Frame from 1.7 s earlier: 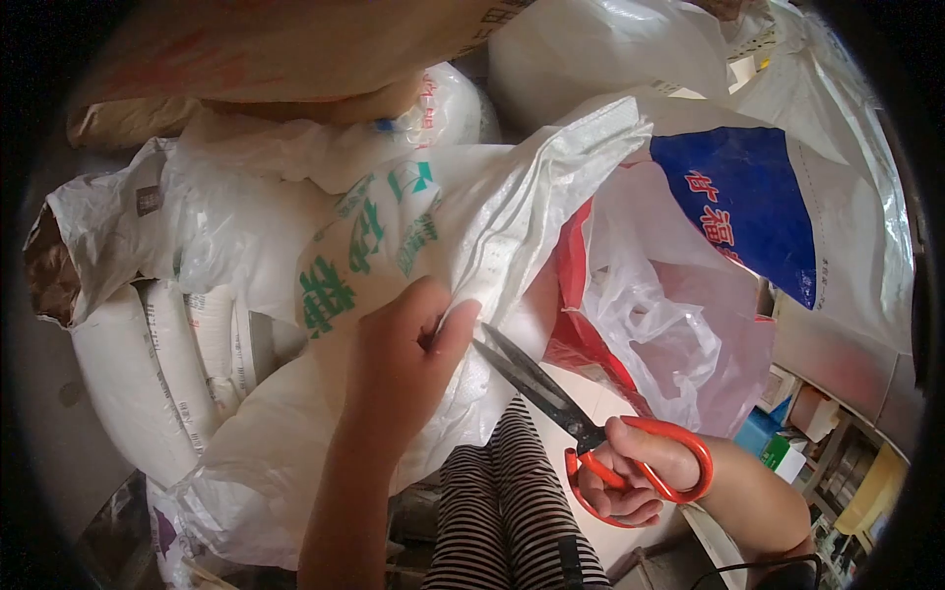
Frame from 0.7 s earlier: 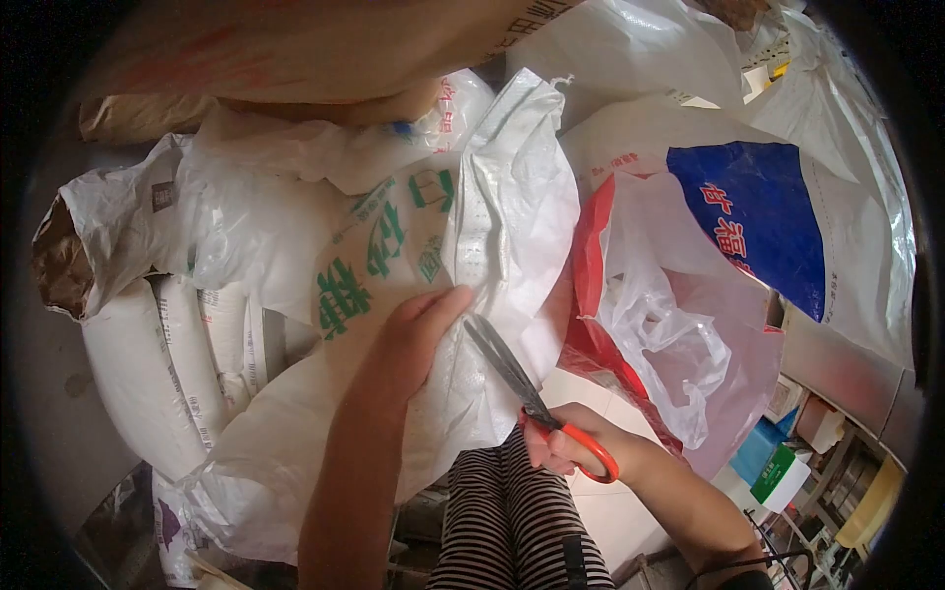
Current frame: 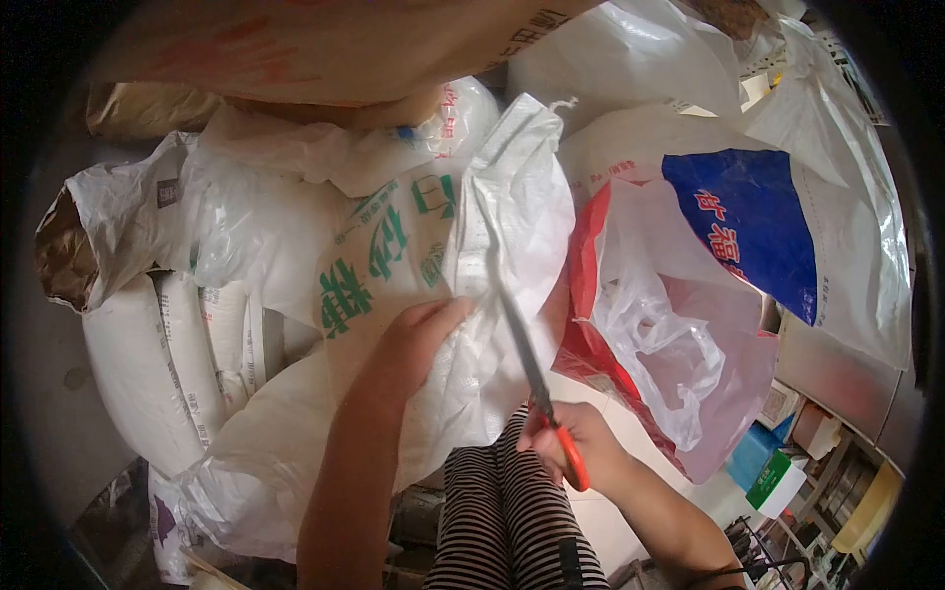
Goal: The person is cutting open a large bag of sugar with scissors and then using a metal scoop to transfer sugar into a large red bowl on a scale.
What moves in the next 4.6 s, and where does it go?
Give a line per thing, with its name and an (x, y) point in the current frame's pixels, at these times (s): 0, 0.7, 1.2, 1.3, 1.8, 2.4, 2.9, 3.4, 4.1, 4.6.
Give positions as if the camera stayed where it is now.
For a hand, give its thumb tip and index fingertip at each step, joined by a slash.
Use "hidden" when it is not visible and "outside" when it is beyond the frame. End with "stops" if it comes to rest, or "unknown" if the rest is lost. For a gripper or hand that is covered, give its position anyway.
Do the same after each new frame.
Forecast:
red-handled scissors: (545, 409) (571, 413) (617, 465) (620, 471) (670, 493) (675, 495) (679, 494) (678, 490) (688, 490) (677, 482)
white woven sugar bag with green lettering: (440, 276) (452, 281) (494, 297) (492, 291) (529, 293) (511, 299) (510, 312) (534, 314) (507, 301) (535, 297)
left hand: (462, 301)/(473, 308) (476, 337)/(474, 322) (452, 344)/(460, 315) (482, 347)/(492, 315) (408, 317)/(406, 298) (475, 359)/(479, 356) (476, 370)/(477, 358) (451, 366)/(459, 352) (390, 270)/(391, 257) (453, 327)/(475, 285)
right hand: (529, 436)/(527, 450) (534, 445)/(551, 453) (584, 489)/(586, 499) (588, 496)/(590, 505) (644, 516)/(636, 523) (648, 520)/(641, 529) (650, 523)/(645, 529) (649, 521)/(643, 525) (658, 518)/(653, 523) (653, 514)/(633, 516)

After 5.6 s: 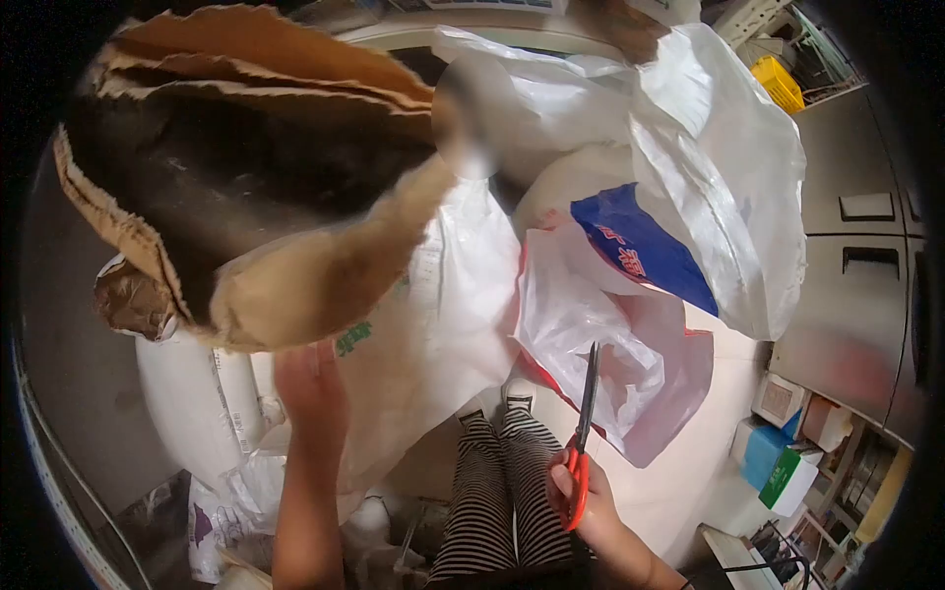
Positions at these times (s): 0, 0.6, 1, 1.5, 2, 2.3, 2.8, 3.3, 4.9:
red-handled scissors: (580, 444) (556, 459) (542, 472) (545, 475) (549, 475) (554, 475) (542, 477) (542, 477) hidden
white woven sugar bag with green lettering: (413, 336) (410, 351) (381, 365) (422, 356) (430, 344) (427, 342) (433, 344) (418, 346) hidden
left hand: (333, 337)/(331, 331) (409, 361)/(409, 358) (240, 338)/(235, 311) (418, 327)/(415, 318) (418, 331)/(420, 320) (414, 308)/(408, 307) (423, 332)/(426, 316) (394, 310)/(395, 306) unknown
right hand: (555, 466)/(550, 471) (527, 484)/(534, 485) (510, 494)/(515, 497) (514, 494)/(515, 498) (518, 493)/(517, 498) (524, 493)/(523, 498) (511, 495)/(515, 497) (511, 496)/(512, 499) outside/(660, 577)

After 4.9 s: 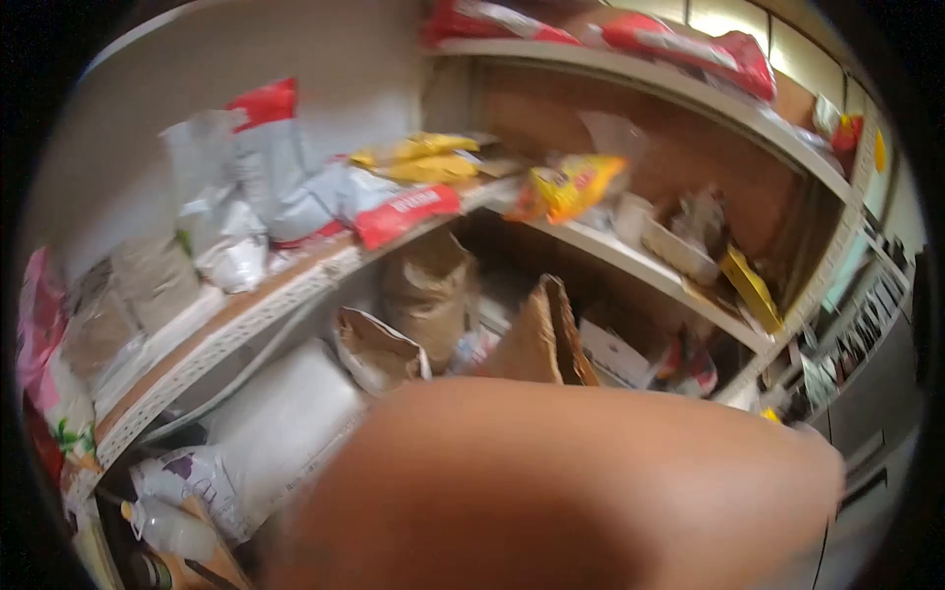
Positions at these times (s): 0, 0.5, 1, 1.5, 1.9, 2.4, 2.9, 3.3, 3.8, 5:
red-handled scissors: hidden (585, 567) (571, 485) (553, 508) (522, 536) (559, 533) (578, 504) (571, 512) (565, 516) (583, 503)
white woven sugar bag with green lettering: hidden (542, 482) (537, 502) (567, 482) (556, 482) (569, 480) (578, 477) (572, 477) stops
left hand: (631, 582)/(619, 568) (523, 519)/(519, 509) (555, 474)/(555, 466) (584, 478)/(583, 474) (554, 504)/(562, 499) (574, 486)/(569, 486) (581, 474)/(575, 476) stops
right hand: (628, 589)/(620, 589) (571, 569)/(572, 573) (563, 477)/(565, 486) (535, 503)/(541, 508) (510, 537)/(512, 541) (559, 534)/(547, 542) (591, 507)/(572, 521) (575, 513)/(559, 522) (566, 515)/(552, 523) (584, 504)/(571, 514)

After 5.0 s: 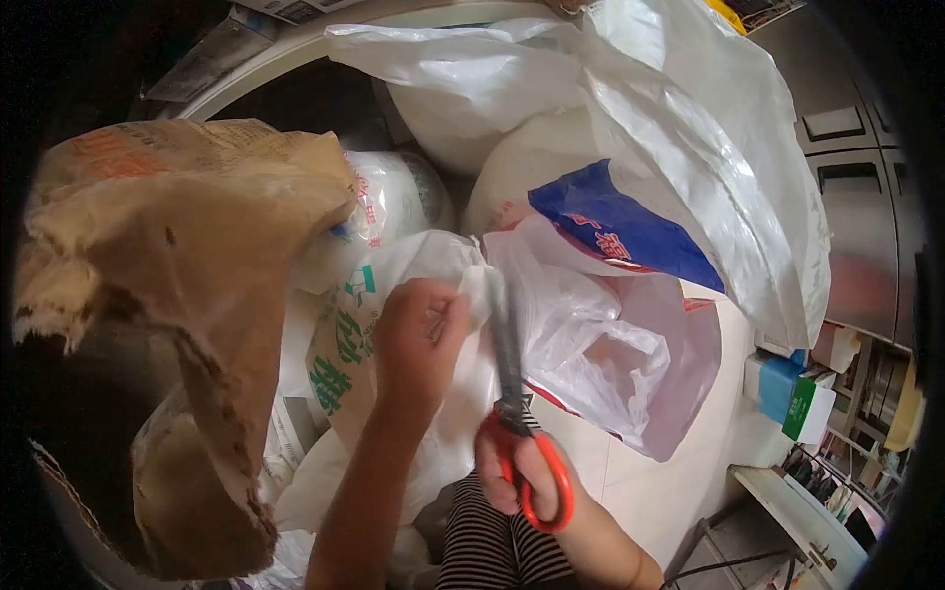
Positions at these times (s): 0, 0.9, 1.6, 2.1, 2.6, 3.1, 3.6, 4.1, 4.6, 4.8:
red-handled scissors: (512, 414) (530, 396) (528, 388) (524, 409) (527, 412) (515, 407) (531, 415) (540, 395) (512, 487) (521, 443)
left hand: (458, 302)/(448, 302) (492, 264)/(486, 265) (486, 267)/(485, 262) (479, 265)/(478, 260) (479, 268)/(478, 265) (479, 264)/(478, 259) (438, 275)/(437, 272) (384, 489)/(395, 481) outside/(262, 579) (317, 505)/(298, 475)
right hand: (516, 443)/(500, 475) (552, 405)/(529, 451) (537, 394)/(508, 441) (532, 418)/(515, 466) (531, 423)/(517, 464) (504, 426)/(498, 450) (530, 432)/(509, 459) (501, 412)/(509, 425) (460, 510)/(482, 515) (453, 463)/(478, 461)

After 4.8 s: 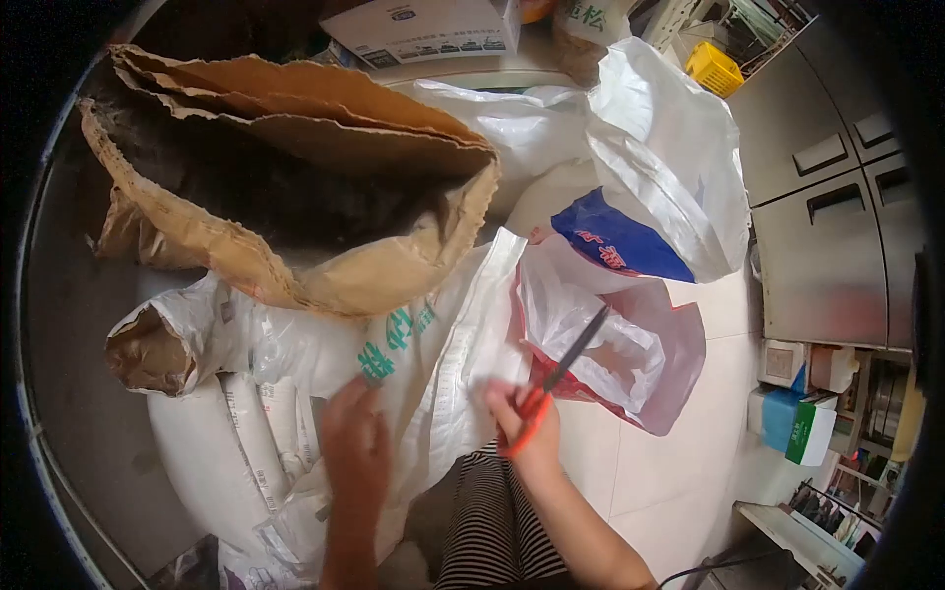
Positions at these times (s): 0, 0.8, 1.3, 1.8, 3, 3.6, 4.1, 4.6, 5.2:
red-handled scissors: (543, 389) (512, 335) (536, 249) (505, 265) (544, 261) (548, 277) (551, 288) (550, 290) (702, 398)
white woven sugar bag with green lettering: (436, 354) (443, 334) (450, 342) (463, 359) (476, 368) (487, 372) (497, 399) (499, 416) (480, 363)
left hand: (373, 424)/(368, 386) (461, 312)/(454, 288) (455, 268)/(455, 259) (455, 279)/(448, 268) (480, 270)/(470, 256) (486, 275)/(482, 270) (495, 287)/(491, 286) (497, 297)/(493, 293) (467, 269)/(461, 266)
right hand: (489, 402)/(508, 407) (471, 345)/(489, 357) (496, 257)/(513, 257) (486, 260)/(498, 252) (500, 275)/(518, 278) (508, 276)/(527, 272) (516, 291)/(538, 290) (513, 297)/(533, 288) (655, 381)/(671, 388)

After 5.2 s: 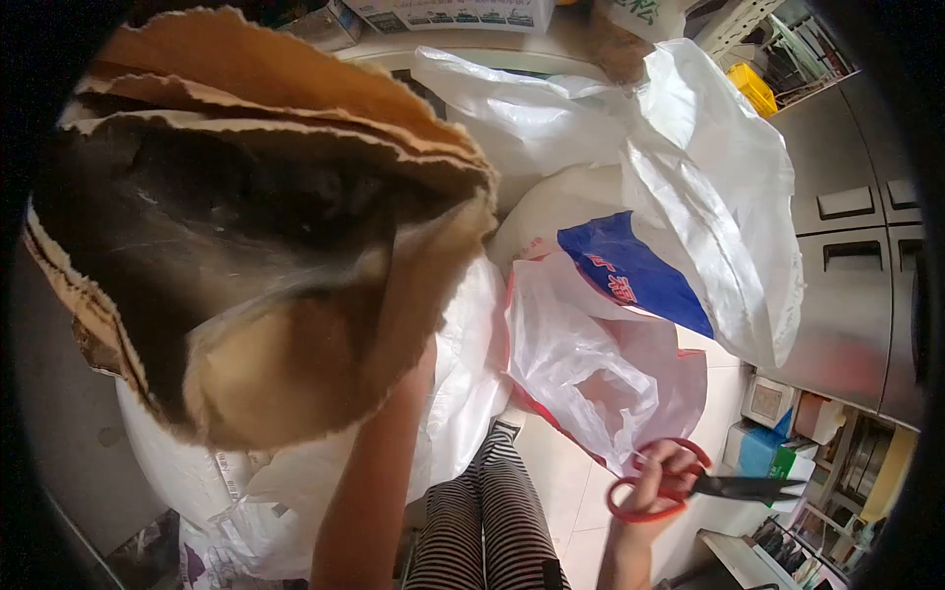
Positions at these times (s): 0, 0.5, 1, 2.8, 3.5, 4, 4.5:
red-handled scissors: (697, 484) (773, 583) hidden hidden outside hidden hidden
white woven sugar bag with green lettering: (455, 383) (411, 376) (411, 376) hidden (409, 355) stops
left hand: (447, 291)/(442, 283) (585, 544)/(588, 533) unknown
right hand: (650, 455)/(666, 465) (761, 561)/(760, 567) unknown

